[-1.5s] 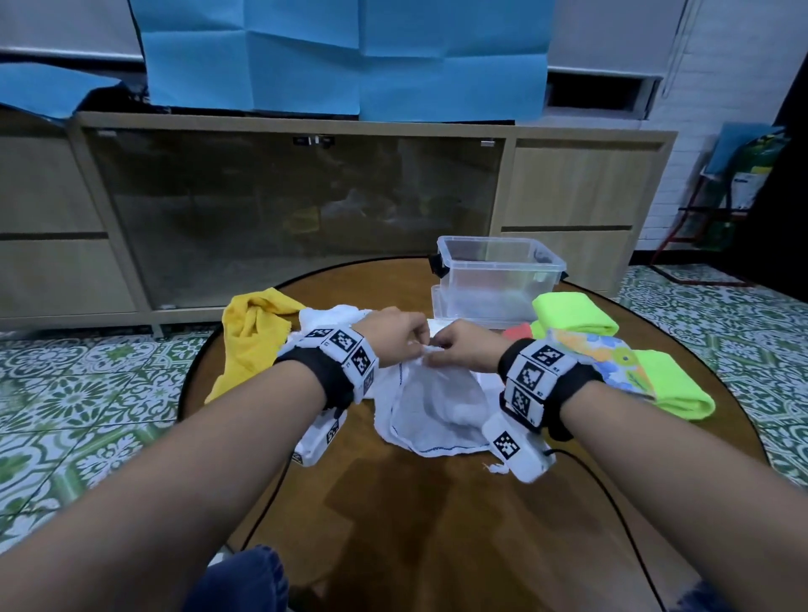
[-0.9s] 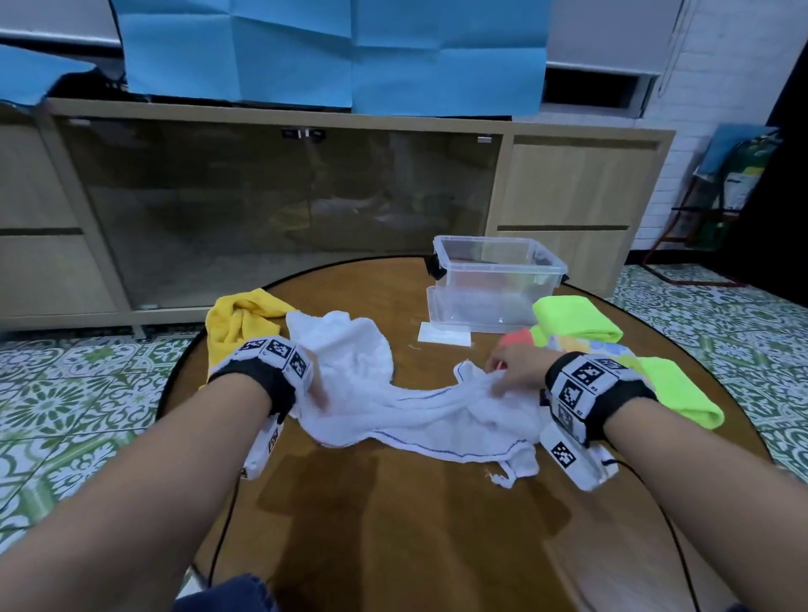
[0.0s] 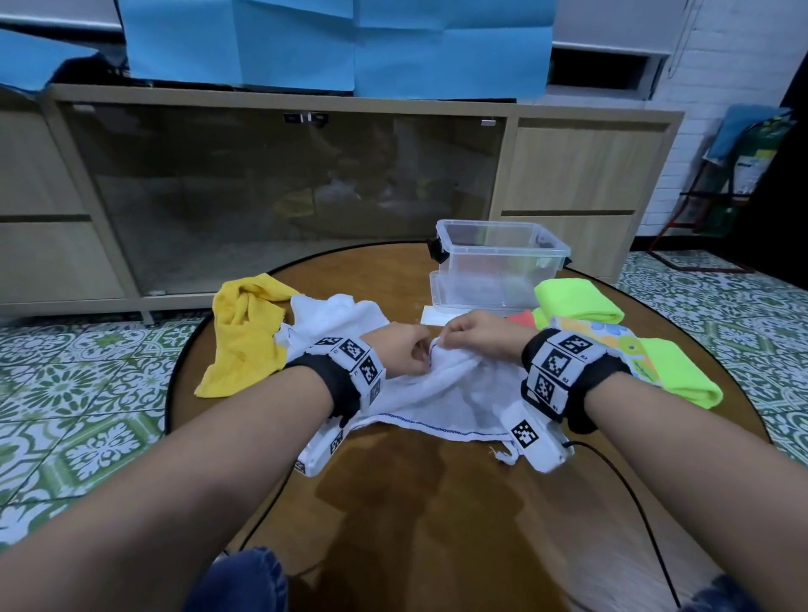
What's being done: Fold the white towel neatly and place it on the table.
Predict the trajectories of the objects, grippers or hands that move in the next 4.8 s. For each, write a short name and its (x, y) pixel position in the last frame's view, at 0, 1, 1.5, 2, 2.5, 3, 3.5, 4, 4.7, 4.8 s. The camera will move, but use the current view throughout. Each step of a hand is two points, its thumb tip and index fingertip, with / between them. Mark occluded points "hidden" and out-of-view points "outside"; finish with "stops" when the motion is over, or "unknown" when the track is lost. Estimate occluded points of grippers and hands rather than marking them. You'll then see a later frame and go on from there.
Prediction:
white towel with red lettering and blue edge stripes: (444, 394) (440, 391) (437, 385) (427, 376) (409, 375) (411, 381) (379, 379) (390, 376) (394, 378) (395, 382)
left hand: (429, 362)/(426, 355) (416, 342)/(402, 351) (411, 335)/(404, 341) (387, 286)/(409, 294) (329, 309)/(322, 321) (426, 331)/(422, 330) (322, 298)/(323, 306) (387, 303)/(371, 315) (352, 297)/(351, 301) (369, 297)/(377, 299)
right hand: (436, 340)/(442, 351) (500, 340)/(512, 340) (483, 332)/(500, 335) (450, 312)/(465, 319) (470, 329)/(487, 335) (430, 319)/(438, 323) (463, 341)/(471, 340) (435, 322)/(457, 315) (530, 301)/(532, 294) (511, 301)/(504, 292)

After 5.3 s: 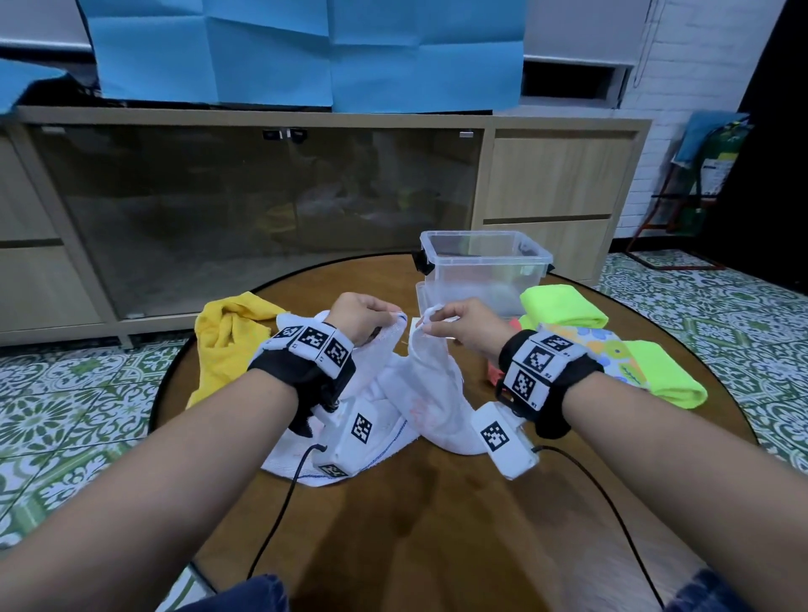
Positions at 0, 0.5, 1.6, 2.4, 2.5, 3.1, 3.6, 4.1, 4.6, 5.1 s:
white towel with red lettering and blue edge stripes: (395, 401) (398, 400) (397, 399) (383, 380) (384, 375) (379, 371) (382, 365) (393, 384) (410, 389) (395, 372)
left hand: (398, 320)/(403, 318) (392, 319)/(402, 320) (418, 329)/(414, 330) (296, 293)/(299, 302) (292, 290)/(297, 297) (261, 299)/(266, 300) (276, 290)/(283, 302) (307, 305)/(319, 295) (426, 308)/(421, 314) (313, 257)/(320, 262)
right hand: (421, 326)/(425, 329) (423, 323)/(432, 308) (415, 324)/(422, 328) (528, 335)/(535, 342) (520, 323)/(523, 329) (497, 313)/(515, 326) (495, 291)/(507, 288) (469, 295)/(481, 277) (419, 322)/(430, 317) (479, 374)/(490, 375)

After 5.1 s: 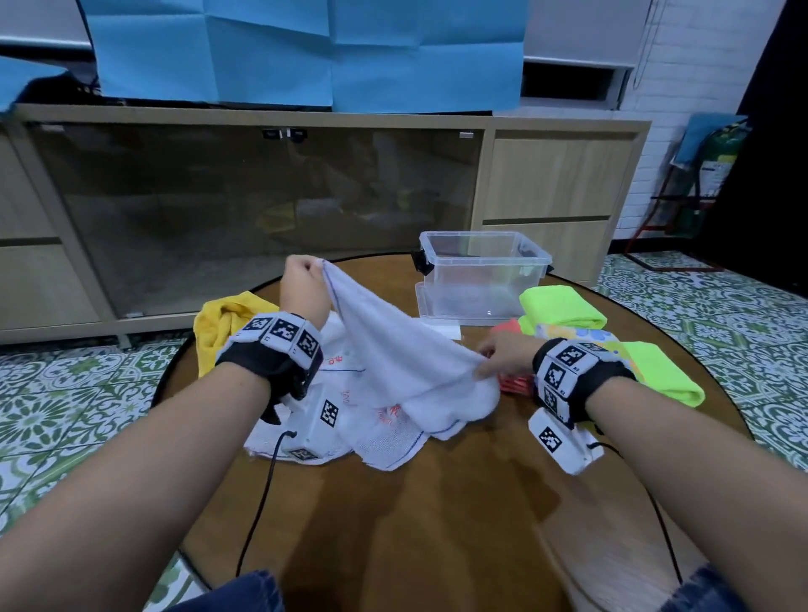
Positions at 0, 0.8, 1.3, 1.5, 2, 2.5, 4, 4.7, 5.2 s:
white towel with red lettering and blue edge stripes: (394, 372) (370, 386) (375, 383) (383, 365) (413, 317) (451, 325) (422, 252) (462, 286) (464, 257)
left hand: (313, 257)/(319, 262) (302, 267)/(308, 269) (279, 276)/(284, 282) (279, 268)/(285, 274) (269, 123)/(278, 130) (289, 86)/(292, 93) (261, 135)/(283, 109) (307, 122)/(309, 99) (292, 87)/(279, 89)
right hand: (478, 374)/(489, 376) (426, 384)/(436, 385) (428, 291)/(419, 307) (466, 308)/(442, 294) (513, 327)/(519, 321) (575, 198)/(554, 189) (581, 139)/(552, 138) (628, 148)/(627, 133) (666, 91)/(650, 90)

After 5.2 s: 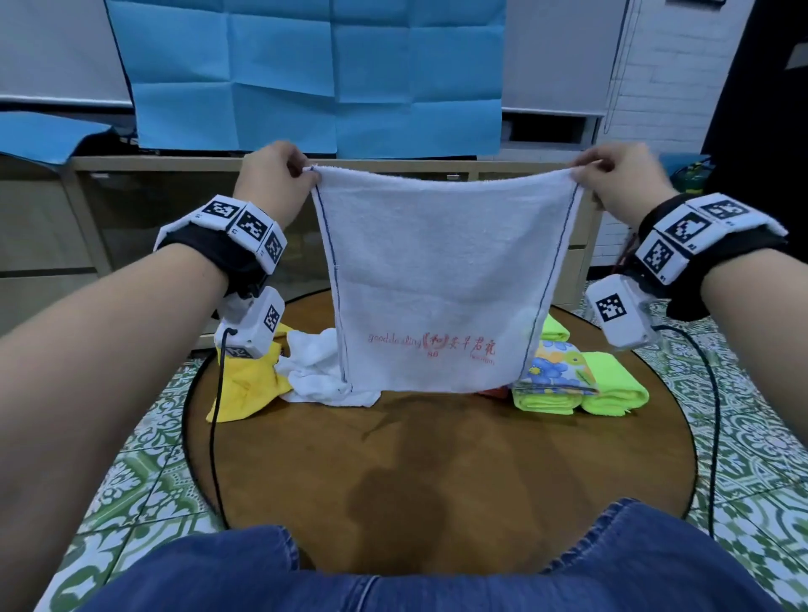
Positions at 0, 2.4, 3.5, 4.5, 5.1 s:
white towel with red lettering and blue edge stripes: (439, 280) (434, 430) (404, 374) (409, 421) (403, 410)
left hand: (314, 163)/(304, 163) (341, 368)/(343, 371) (337, 341)/(338, 330) (336, 365)/(323, 370) (335, 415)/(321, 421)
right hand: (576, 163)/(567, 161) (516, 385)/(513, 378) (470, 381)/(476, 388) (484, 368)/(491, 358) (349, 448)/(362, 432)

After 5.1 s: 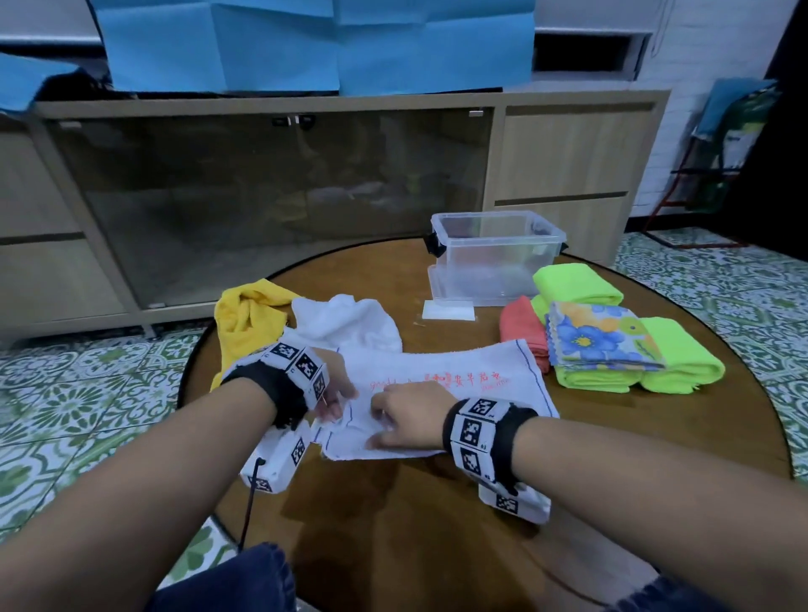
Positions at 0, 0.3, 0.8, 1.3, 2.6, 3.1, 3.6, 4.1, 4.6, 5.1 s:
white towel with red lettering and blue edge stripes: (429, 391) (419, 394) (412, 400) (401, 397) (407, 396) (431, 389) (431, 376) (432, 369) (432, 374) (436, 345)
left hand: (350, 397)/(334, 404) (340, 447)/(321, 449) (345, 366)/(352, 370) (372, 345)/(366, 347) (335, 329)/(320, 336) (321, 332)/(310, 338) (319, 317)/(321, 334) (320, 292)/(327, 295) (328, 308)/(336, 307) (320, 238)/(330, 233)
right hand: (367, 438)/(381, 416) (384, 399)/(387, 396) (384, 355)/(388, 371) (389, 349)/(389, 356) (425, 377)/(453, 372) (517, 343)/(531, 345) (527, 304)/(529, 317) (532, 296)/(533, 301) (532, 301)/(523, 296) (571, 241)/(564, 243)

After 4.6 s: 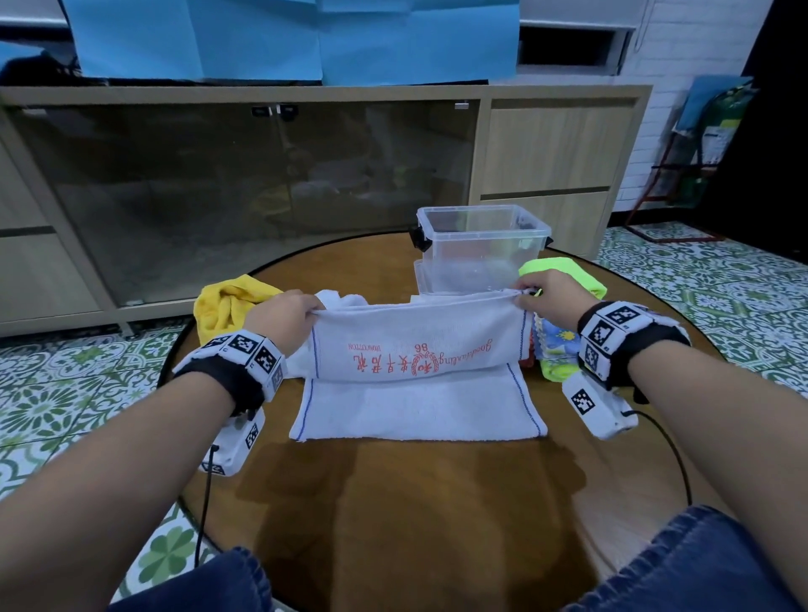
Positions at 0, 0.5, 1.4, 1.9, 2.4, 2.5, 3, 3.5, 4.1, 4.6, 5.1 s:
white towel with red lettering and blue edge stripes: (418, 370) (420, 341) (459, 225) (435, 338) (426, 373) (425, 362) (468, 210) (449, 387) (433, 395) (435, 415) (434, 419)
left hand: (311, 304)/(319, 303) (300, 232)/(311, 227) outside (303, 181)/(309, 185) (316, 278)/(324, 283) (311, 265)/(320, 271) outside/(253, 8) (312, 187)/(307, 199) (328, 315)/(328, 317) (303, 422)/(307, 410) (299, 451)/(302, 438)
right hand: (517, 296)/(508, 290) (555, 235)/(548, 237) (733, 15)/(692, 13) (587, 161)/(594, 174) (536, 275)/(535, 273) (545, 262)/(544, 263) (732, 13)/(730, 34) (596, 198)/(610, 206) (547, 316)/(548, 314) (571, 426)/(570, 414) (557, 444)/(551, 445)

